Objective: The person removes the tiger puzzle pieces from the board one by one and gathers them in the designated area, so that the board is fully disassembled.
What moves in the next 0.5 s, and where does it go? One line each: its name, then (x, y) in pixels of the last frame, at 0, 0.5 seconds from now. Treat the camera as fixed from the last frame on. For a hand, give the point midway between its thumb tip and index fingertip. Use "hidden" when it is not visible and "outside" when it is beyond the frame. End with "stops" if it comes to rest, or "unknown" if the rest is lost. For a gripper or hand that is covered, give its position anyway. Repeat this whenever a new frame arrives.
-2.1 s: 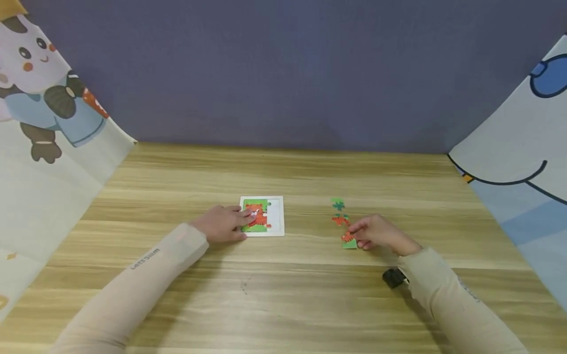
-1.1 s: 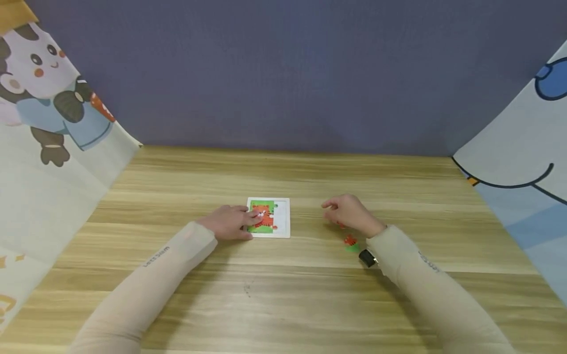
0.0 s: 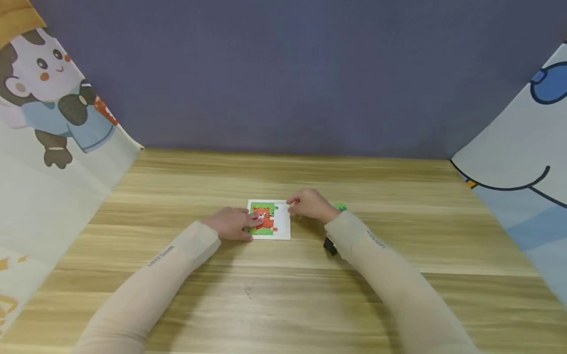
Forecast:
right hand: (290, 208) (277, 209)

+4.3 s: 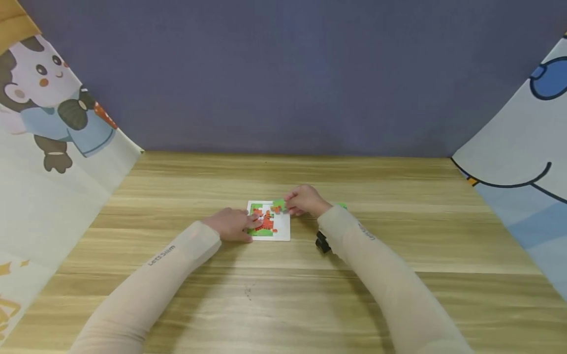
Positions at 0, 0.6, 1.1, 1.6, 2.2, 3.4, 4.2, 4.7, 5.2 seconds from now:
green and orange puzzle piece: (279, 206) (291, 205) (308, 204) (330, 207) (343, 207) (363, 209) (366, 211) stops
right hand: (287, 205) (300, 202) (319, 202) (342, 205) (355, 205) (375, 209) (377, 210) (379, 210) (360, 202)

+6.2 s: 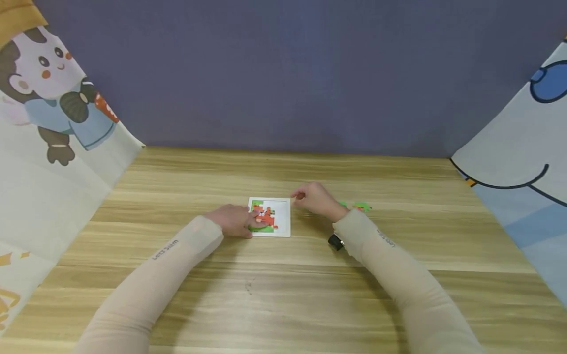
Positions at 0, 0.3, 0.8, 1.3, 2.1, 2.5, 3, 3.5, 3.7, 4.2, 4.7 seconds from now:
orange tiger-face puzzle piece: (268, 215) (268, 215) (268, 215) (268, 215) (267, 215) (269, 213) (281, 214) (302, 213) (315, 211) (338, 212) (359, 216)
right hand: (293, 201) (280, 208) (272, 214) (272, 216) (271, 212) (272, 208) (280, 204) (304, 201) (317, 200) (342, 200) (362, 205)

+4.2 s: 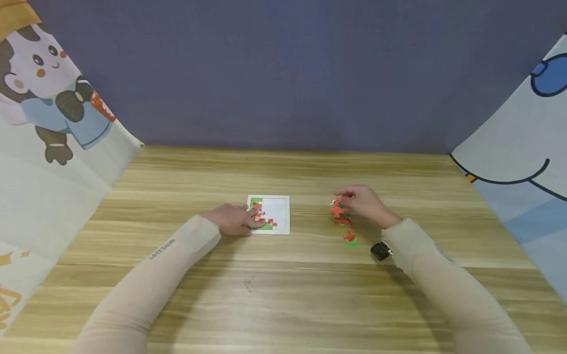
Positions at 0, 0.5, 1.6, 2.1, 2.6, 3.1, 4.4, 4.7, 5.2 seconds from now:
orange tiger-face puzzle piece: (337, 209) (357, 214) (370, 216) (366, 219) stops
right hand: (340, 198) (360, 202) (375, 206) (374, 211) (373, 215) (372, 215) (331, 203) (311, 207) (286, 213)

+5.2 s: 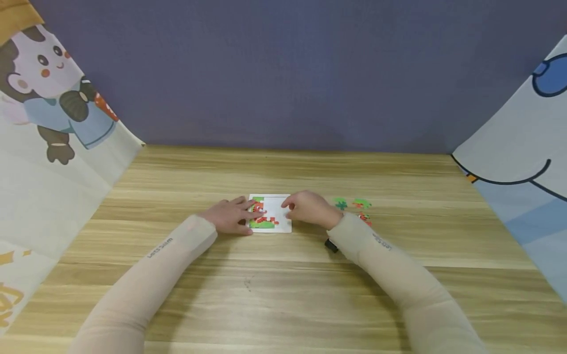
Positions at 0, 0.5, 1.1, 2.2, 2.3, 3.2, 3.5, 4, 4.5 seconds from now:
orange puzzle piece with green edge: (268, 223) (268, 223) (266, 223) (266, 222) (267, 221) (281, 217) (291, 217) (307, 216) (324, 216)
right hand: (285, 213) (273, 221) (278, 226) (275, 224) (275, 223) (285, 215) (295, 214) (311, 213) (328, 213)

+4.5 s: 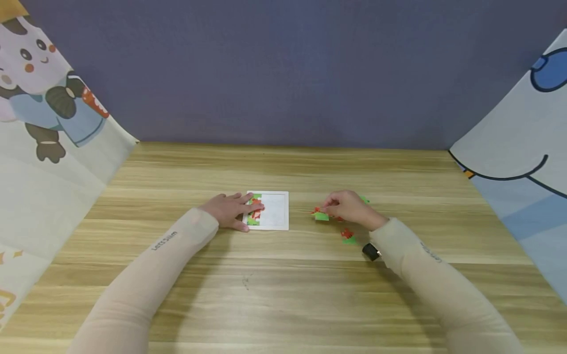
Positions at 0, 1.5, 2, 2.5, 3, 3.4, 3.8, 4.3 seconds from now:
orange puzzle piece with green edge: (321, 214) (366, 227) (367, 234) stops
left hand: (257, 219) (257, 224) (257, 223) (256, 224) (257, 224) (259, 228) (257, 233) (257, 237)
right hand: (325, 211) (373, 224) (374, 231) (374, 234) (372, 229) (358, 220) (339, 211) (324, 206)

